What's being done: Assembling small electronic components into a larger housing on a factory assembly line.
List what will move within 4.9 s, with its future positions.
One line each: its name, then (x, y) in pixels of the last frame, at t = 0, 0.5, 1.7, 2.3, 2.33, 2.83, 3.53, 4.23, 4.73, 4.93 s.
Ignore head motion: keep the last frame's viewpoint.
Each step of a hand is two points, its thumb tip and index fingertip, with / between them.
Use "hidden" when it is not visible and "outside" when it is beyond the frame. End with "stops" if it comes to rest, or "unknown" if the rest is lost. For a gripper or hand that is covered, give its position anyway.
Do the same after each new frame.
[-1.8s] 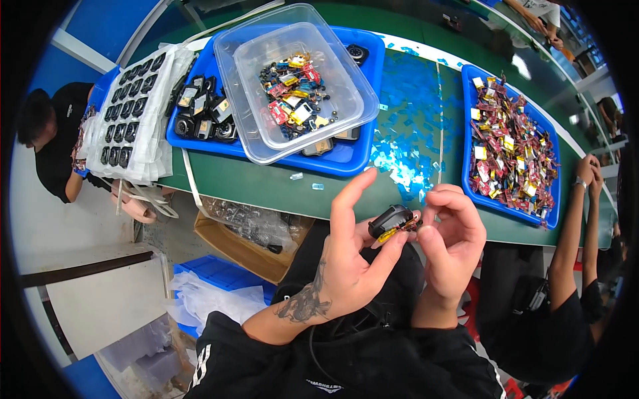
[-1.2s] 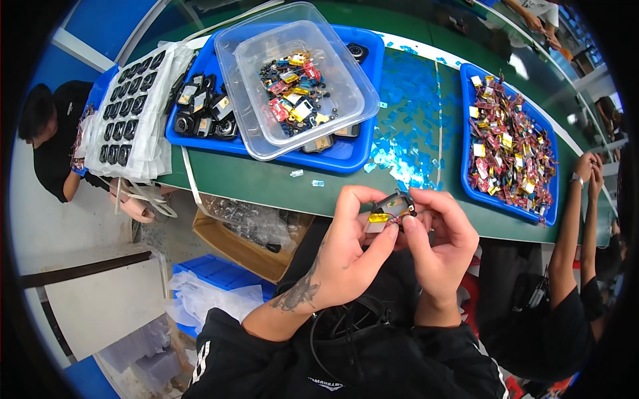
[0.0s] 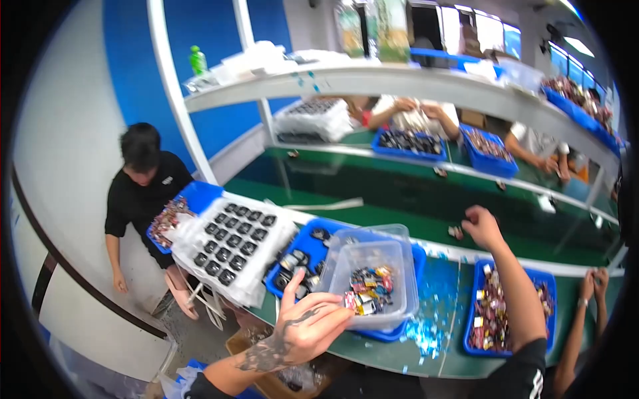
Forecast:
clear plastic container of parts: (369, 277) (286, 57) hidden hidden hidden hidden hidden hidden hidden hidden
red wired circuit board with battery: hidden hidden hidden (498, 310) (498, 310) (497, 302) (447, 298) stops
left hand: (343, 323)/(347, 312) (248, 50)/(251, 38) (352, 238)/(358, 221) (386, 273)/(383, 258) (387, 274)/(383, 259) (430, 282)/(436, 275) (429, 274)/(433, 265) (436, 302)/(435, 298) (435, 300)/(434, 299) (441, 298)/(439, 299)
right hand: (467, 226)/(471, 216) (509, 321)/(513, 300) (528, 317)/(534, 302) (503, 318)/(508, 304) (496, 319)/(501, 305) (502, 300)/(502, 296) (460, 282)/(457, 279) (446, 294)/(451, 292) (449, 304)/(451, 300) (461, 294)/(458, 283)

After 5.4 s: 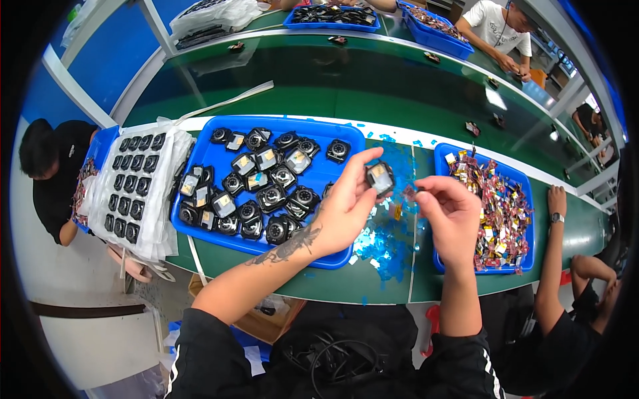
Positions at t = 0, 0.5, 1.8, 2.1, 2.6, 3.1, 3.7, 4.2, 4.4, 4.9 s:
black camera housing: (379, 179) (403, 188) (400, 184) (394, 184) (390, 196) (394, 191) (388, 191) (401, 106) (407, 112) (445, 122)
red wired circuit board with battery: (404, 199) (400, 207) (406, 210) (403, 209) (398, 195) (403, 196) (392, 194) (398, 103) (406, 106) (444, 118)
left hand: (379, 191)/(384, 154) (388, 209)/(400, 177) (385, 207)/(405, 191) (387, 209)/(400, 191) (391, 210)/(396, 189) (389, 207)/(395, 166) (385, 205)/(383, 160) (305, 164)/(294, 143) (304, 172)/(298, 150) (373, 182)/(378, 164)
right hand: (417, 198)/(417, 186) (399, 204)/(402, 197) (411, 200)/(410, 192) (413, 202)/(410, 198) (402, 201)/(414, 190) (405, 202)/(421, 186) (395, 203)/(410, 165) (399, 112)/(413, 94) (406, 113)/(422, 100) (385, 174)/(380, 173)

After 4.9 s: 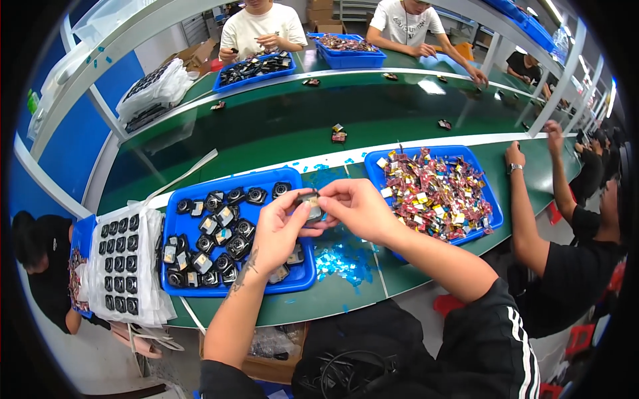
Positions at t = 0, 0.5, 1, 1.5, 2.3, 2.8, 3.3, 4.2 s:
black camera housing: (310, 206) (310, 213) (316, 211) (324, 220) (326, 219) (316, 212) (328, 215) (341, 212)
red wired circuit board with battery: hidden (404, 166) (346, 229) (347, 230) (353, 236) (343, 223) (334, 223) (343, 230)
left hand: (312, 208)/(314, 192) (313, 207)/(322, 195) (343, 227)/(342, 216) (342, 237)/(335, 228) (344, 239)/(342, 230) (340, 230)/(337, 223) (326, 217)/(330, 195) (336, 228)/(339, 198)
right hand: (321, 198)/(319, 199) (405, 171)/(406, 166) (351, 231)/(348, 229) (348, 222)/(350, 227) (352, 226)/(351, 233) (346, 222)/(344, 219) (341, 214)/(337, 205) (346, 223)/(346, 217)

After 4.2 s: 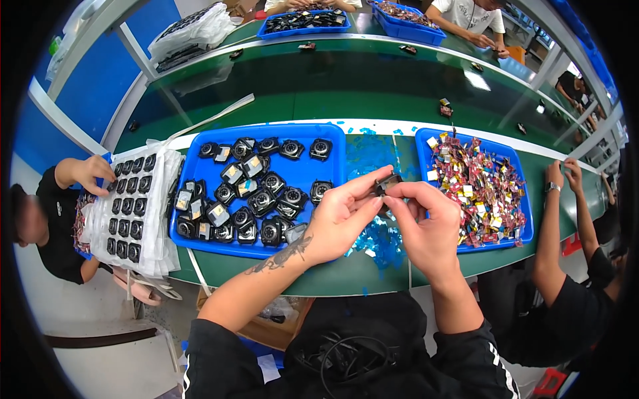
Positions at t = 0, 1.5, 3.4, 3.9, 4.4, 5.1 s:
black camera housing: (388, 186) (387, 188) (386, 203) (380, 185) (379, 103) (411, 110)
red wired circuit board with battery: (386, 206) (392, 214) (390, 204) (381, 185) (375, 99) (409, 107)
left hand: (380, 202)/(388, 169) (379, 212)/(396, 190) (388, 214)/(390, 178) (377, 196)/(373, 160) (331, 197)/(316, 177) (377, 207)/(377, 163)
right hand: (392, 200)/(394, 193) (399, 220)/(397, 209) (398, 214)/(411, 190) (400, 187)/(402, 156) (381, 106)/(389, 92) (388, 188)/(383, 185)

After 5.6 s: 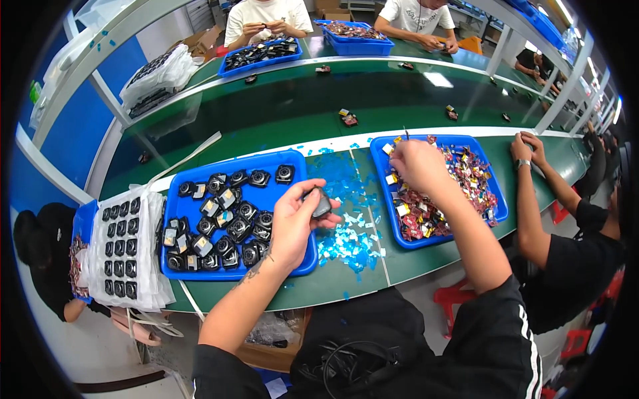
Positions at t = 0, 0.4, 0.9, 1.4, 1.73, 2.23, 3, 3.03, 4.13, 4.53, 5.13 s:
black camera housing: (318, 202) (302, 197) (305, 194) (316, 209) (305, 207) (308, 201) (327, 200) (327, 200) (332, 195) (337, 208) (338, 208)
red wired circuit board with battery: (403, 158) (378, 159) (369, 172) (333, 222) (327, 216) (333, 207) (328, 221) (328, 221) (342, 218) (345, 216) (341, 213)
left hand: (318, 190)/(328, 187) (334, 197)/(328, 174) (350, 214)/(351, 200) (357, 225)/(353, 223) (353, 217)/(352, 211) (339, 205)/(347, 186) (344, 214)/(349, 187) (344, 214)/(349, 187) (345, 219)/(354, 204) (347, 220)/(355, 214) (351, 223)/(356, 200)
right hand: (395, 165)/(398, 162) (408, 148)/(413, 145) (419, 161)/(424, 161) (359, 211)/(364, 208) (368, 221)/(368, 214) (379, 205)/(380, 200) (354, 207)/(354, 202) (354, 208)/(355, 202) (364, 217)/(364, 207) (371, 213)/(369, 209) (362, 214)/(370, 194)

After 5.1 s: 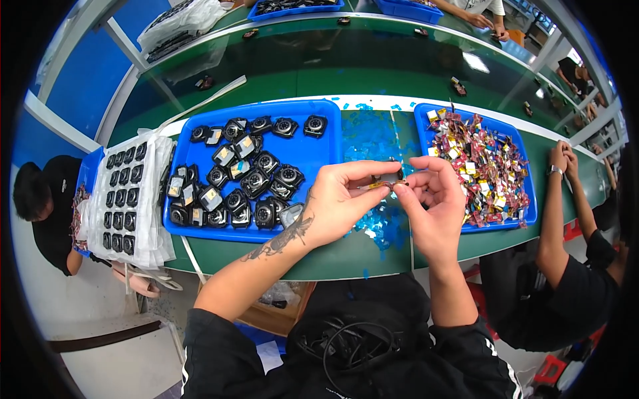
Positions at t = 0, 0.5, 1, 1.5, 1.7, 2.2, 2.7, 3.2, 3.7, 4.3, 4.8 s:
black camera housing: (388, 178) (382, 175) (378, 69) (390, 73) stops
red wired circuit board with battery: (391, 184) (378, 182) (373, 66) (386, 70) stops
black camera housing: hidden hidden hidden hidden (326, 139) (357, 161) (377, 177) (365, 160) (368, 163) (361, 163) (376, 160)
red wired circuit board with battery: hidden hidden hidden hidden hidden (445, 124) (403, 180) (395, 190) (399, 195) (389, 199) (390, 177)
left hand: (385, 193)/(395, 168) (386, 191)/(388, 146) (321, 157)/(318, 124) (316, 155)/(312, 133) (325, 146)/(320, 112) (365, 156)/(368, 134) (382, 192)/(406, 184) (388, 197)/(390, 187) (390, 198)/(391, 188) (384, 193)/(386, 178) (368, 164)/(370, 129)
right hand: (399, 186)/(413, 164) (391, 185)/(406, 152) (376, 82)/(388, 72) (422, 71)/(425, 68) (441, 134)/(440, 128) (443, 110)/(444, 105) (401, 178)/(397, 168) (404, 185)/(404, 186) (406, 179)/(403, 187) (403, 166)/(402, 156) (395, 174)/(393, 164)

